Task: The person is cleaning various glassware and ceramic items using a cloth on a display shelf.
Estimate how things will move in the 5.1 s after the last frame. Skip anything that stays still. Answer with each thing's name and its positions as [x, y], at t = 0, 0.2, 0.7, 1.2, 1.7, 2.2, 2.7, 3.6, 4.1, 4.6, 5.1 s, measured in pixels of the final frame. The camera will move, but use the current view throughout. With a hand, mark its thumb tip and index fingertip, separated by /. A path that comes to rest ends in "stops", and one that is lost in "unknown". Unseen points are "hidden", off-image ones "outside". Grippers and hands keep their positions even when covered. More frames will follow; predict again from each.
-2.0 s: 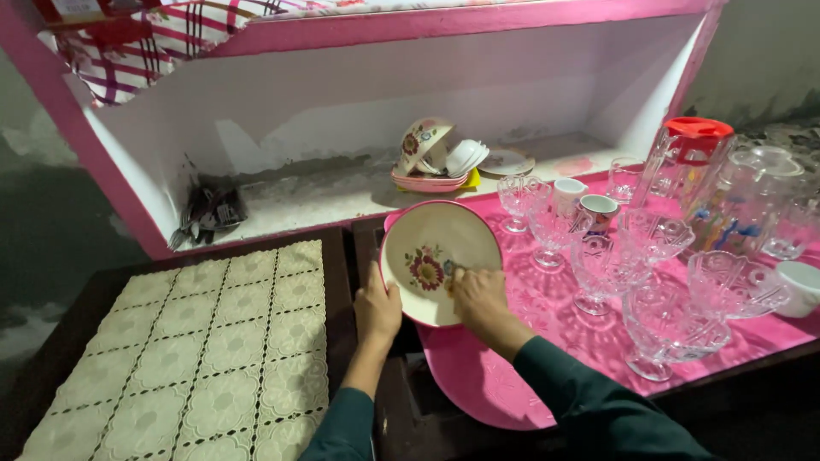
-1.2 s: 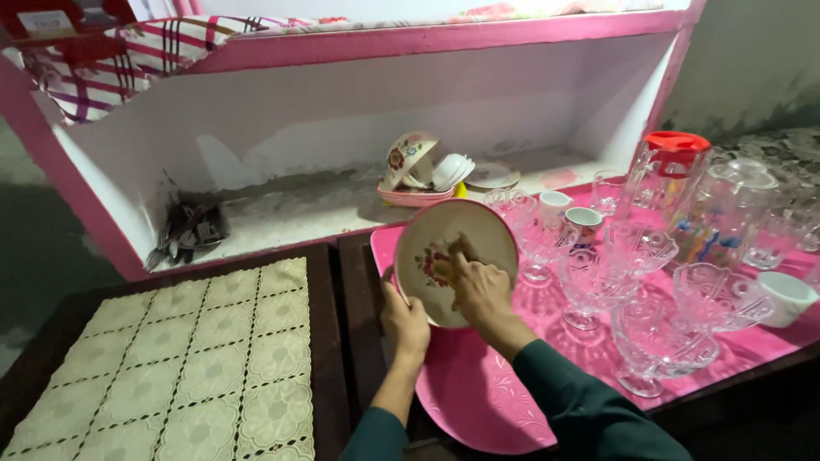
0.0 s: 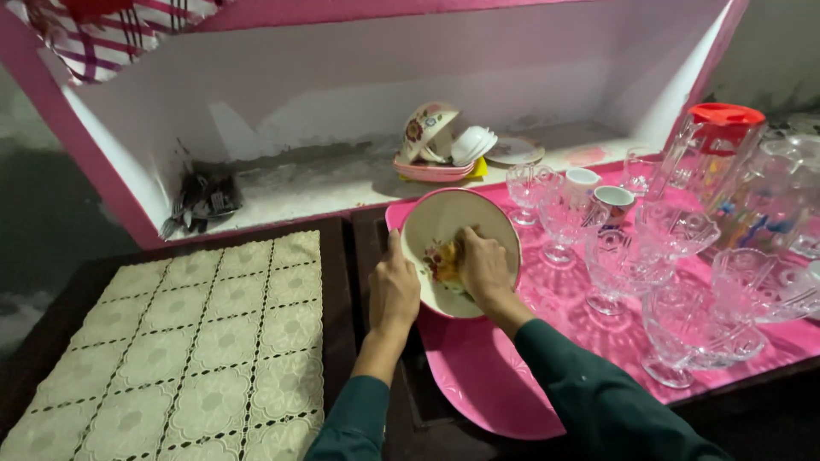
large cream floral bowl with pink rim: [459, 252] [464, 253] [469, 258] [473, 257] [475, 257] [464, 254] [467, 257] [476, 258] [483, 254] [473, 251] [482, 254]
yellow-green patterned cloth: [451, 260] [427, 247] [444, 261] [434, 269] [466, 283] [435, 272] [491, 243] [485, 274] [442, 232] [459, 307] [494, 244]
left hand: [409, 258]/[396, 229] [410, 260]/[403, 227] [413, 262]/[403, 229] [422, 264]/[406, 225] [420, 263]/[408, 226] [407, 262]/[396, 230] [416, 261]/[406, 227] [419, 259]/[412, 224] [433, 248]/[417, 219] [413, 263]/[407, 214] [419, 261]/[418, 213]
right hand: [468, 250]/[464, 242] [423, 268]/[418, 249] [452, 264]/[449, 255] [440, 264]/[456, 270] [468, 268]/[468, 261] [454, 274]/[437, 268] [499, 235]/[498, 225] [469, 276]/[485, 269] [450, 232]/[448, 211] [462, 319]/[433, 295] [487, 288]/[499, 273]

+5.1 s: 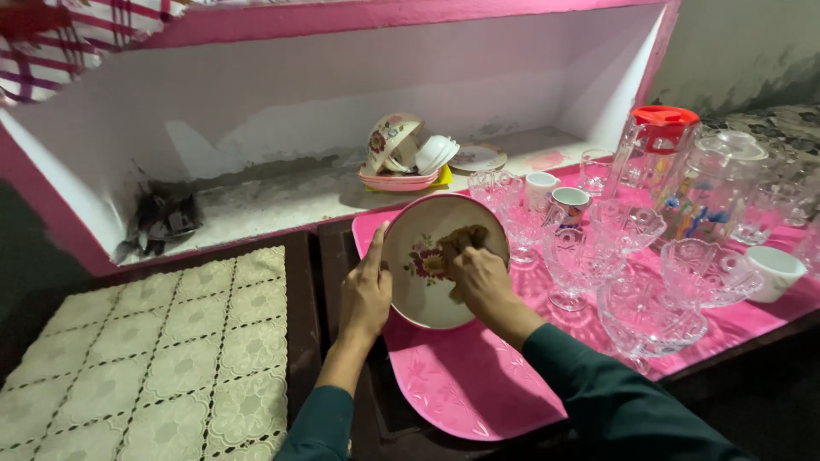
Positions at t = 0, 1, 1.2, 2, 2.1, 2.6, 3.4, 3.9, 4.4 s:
large cream floral bowl with pink rim: [445, 260] [434, 254] [429, 252] [407, 254] [409, 249] [421, 255] [405, 249] [403, 261] [418, 256]
yellow-green patterned cloth: [459, 248] [419, 299] [415, 295] [429, 226] [446, 214] [489, 214] [398, 232] [405, 206] [421, 182]
left hand: [383, 270]/[378, 222] [389, 270]/[368, 231] [382, 264]/[366, 237] [365, 230]/[349, 236] [365, 230]/[351, 237] [345, 241]/[369, 251] [359, 229]/[388, 240] [376, 227]/[388, 245] [368, 220]/[385, 255]
right hand: [454, 292]/[465, 277] [418, 304]/[416, 292] [424, 283]/[407, 268] [433, 245]/[421, 221] [443, 226]/[431, 212] [487, 213]/[465, 218] [395, 281]/[390, 257] [405, 217]/[407, 203] [424, 193]/[423, 190]

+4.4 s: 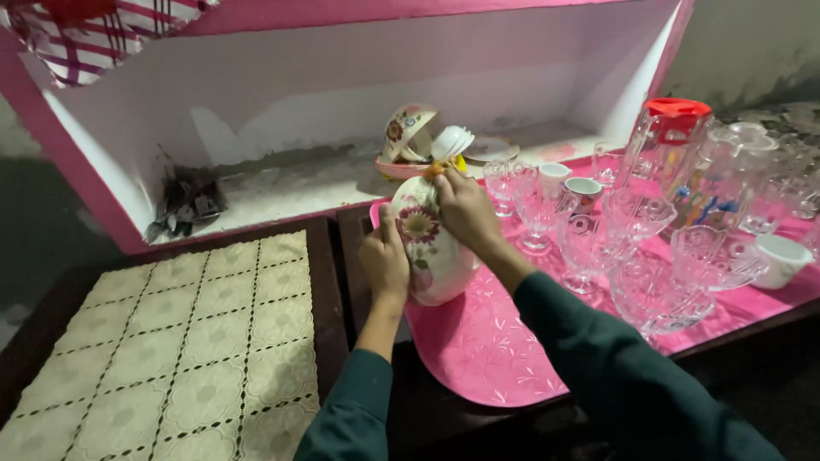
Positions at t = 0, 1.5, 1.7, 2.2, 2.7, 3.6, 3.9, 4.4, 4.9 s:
large cream floral bowl with pink rim: [433, 243] [416, 244] [411, 242] [416, 245] [404, 238] [409, 244] [418, 247] [404, 245] [440, 242]
yellow-green patterned cloth: [438, 172] [463, 202] [431, 189] [436, 184] [472, 232] [424, 187] [428, 174] [427, 190] [392, 187]
left hand: [386, 207]/[400, 243] [355, 219]/[378, 242] [354, 218]/[387, 237] [353, 223]/[381, 243] [329, 242]/[359, 227] [336, 235]/[367, 219] [346, 225]/[379, 219] [331, 225]/[368, 227] [358, 219]/[385, 211]
right hand: [441, 181]/[439, 179] [468, 202]/[468, 195] [417, 219]/[414, 197] [441, 182]/[431, 176] [471, 243]/[467, 224] [442, 212]/[434, 198] [434, 194]/[433, 179] [434, 223]/[429, 203] [389, 221]/[389, 201]

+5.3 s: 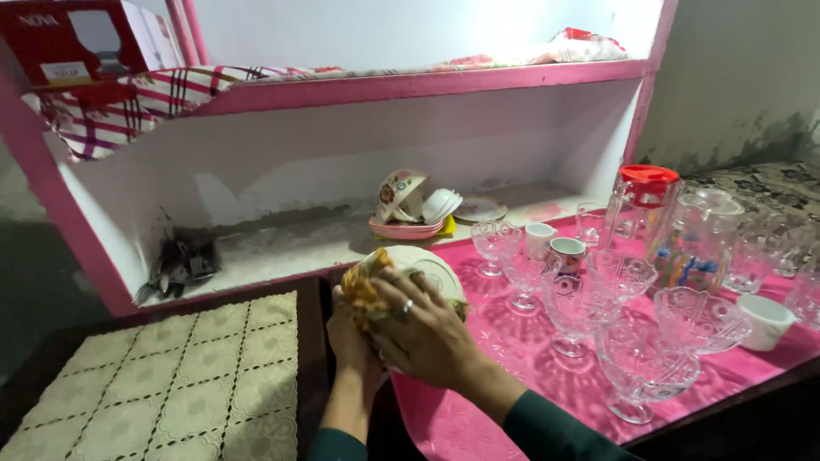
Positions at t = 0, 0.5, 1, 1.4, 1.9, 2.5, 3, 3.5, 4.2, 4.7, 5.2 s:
large cream floral bowl with pink rim: [410, 292] [422, 306] [413, 287] [433, 295] [423, 296] [419, 270] [409, 288] [413, 305] [424, 322] stops
yellow-green patterned cloth: [366, 287] [449, 250] [429, 238] [449, 246] [434, 230] [434, 335] [460, 323] [470, 276] [447, 236] [442, 258] [455, 266]
left hand: [334, 291]/[366, 283] [401, 277]/[391, 317] [425, 288]/[412, 309] [428, 294]/[430, 310] [409, 278]/[405, 313] [435, 282]/[416, 302] [449, 316]/[423, 324] [432, 336]/[429, 341] [355, 254]/[359, 255] [370, 257]/[363, 252] [373, 258]/[380, 248]
right hand: [378, 334]/[371, 312] [460, 255]/[451, 254] [433, 260]/[427, 246] [466, 257]/[436, 263] [446, 256]/[438, 239] [445, 282]/[417, 270] [463, 287]/[445, 297] [479, 266]/[476, 260] [445, 223]/[445, 235] [442, 236]/[439, 241] [458, 243]/[454, 248]

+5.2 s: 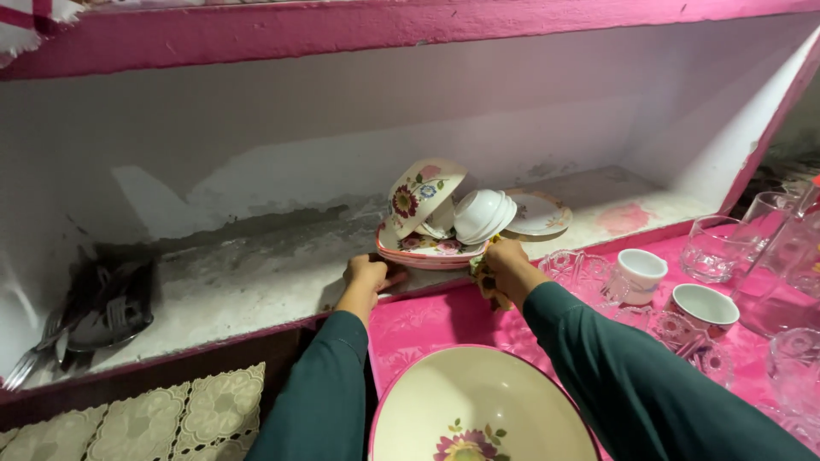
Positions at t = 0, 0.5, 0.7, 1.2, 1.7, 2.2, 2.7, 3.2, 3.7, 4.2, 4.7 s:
large cream floral bowl with pink rim: [482, 420] [482, 420] [482, 420] [482, 420] [482, 420] [482, 420] [482, 420] [482, 420] [482, 420] [446, 382] [443, 358]
yellow-green patterned cloth: [487, 278] [474, 277] [446, 279] [354, 285] [441, 211] [509, 245] [530, 228] [371, 251] [427, 296] [517, 348] [514, 352]
stack of pink-edged plates with white bowls: [433, 247] [413, 253] [375, 256] [270, 271] [237, 283] stops
small white patterned plate: [536, 214] [536, 214] [536, 214] [536, 214] [536, 214] [536, 214] [532, 222] [372, 221] [352, 247] stops
left hand: [381, 269]/[390, 255] [359, 273]/[360, 267] [324, 277]/[324, 270] [212, 304]/[211, 305] [204, 241]/[192, 246] [399, 256]/[399, 249] [370, 264]/[373, 264] [351, 265]/[350, 267] [392, 332]/[376, 348] [378, 367]/[375, 362] [393, 369]/[371, 346]
right hand: [493, 248]/[487, 254] [453, 243]/[449, 253] [428, 244]/[426, 254] [339, 255]/[342, 266] [431, 201]/[448, 214] [496, 237]/[504, 228] [488, 221]/[494, 223] [382, 260]/[371, 255] [409, 284]/[430, 290] [519, 358]/[537, 368] [511, 356]/[521, 339]

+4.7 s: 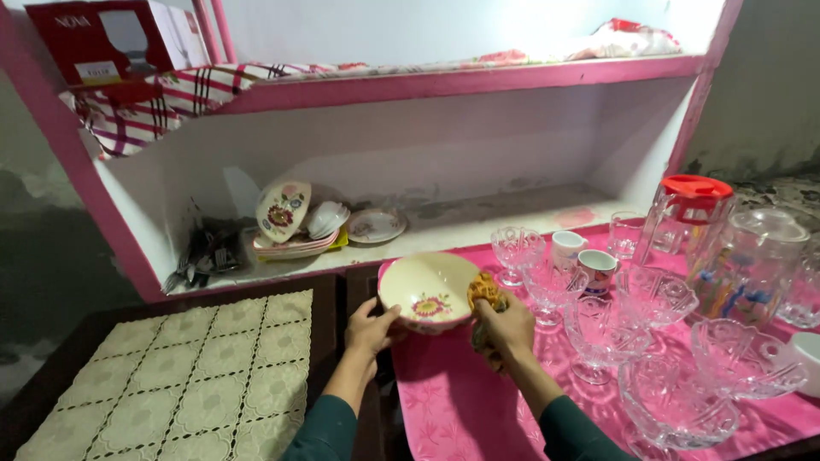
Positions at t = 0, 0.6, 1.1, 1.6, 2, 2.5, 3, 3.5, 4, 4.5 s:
large cream floral bowl with pink rim: [430, 291] [424, 280] [424, 271] stops
yellow-green patterned cloth: [484, 301] [471, 306] [458, 322] [452, 331] [453, 329] [453, 326] [438, 328] [437, 320] [379, 280] [313, 237]
left hand: [398, 308]/[384, 298] [411, 350]/[376, 298] [413, 345]/[383, 312] [408, 344]/[386, 310] [408, 341]/[388, 310] [411, 341]/[384, 290] [411, 346]/[393, 293] [411, 344]/[392, 292] [346, 295]/[328, 271] [273, 218]/[234, 207]
right hand: [480, 301]/[490, 294] [474, 328]/[479, 289] [467, 341]/[472, 294] [464, 340]/[471, 290] [465, 339]/[473, 290] [466, 339]/[481, 279] [445, 332]/[444, 291] [448, 330]/[452, 278] [391, 264]/[397, 252] [319, 216]/[326, 195]

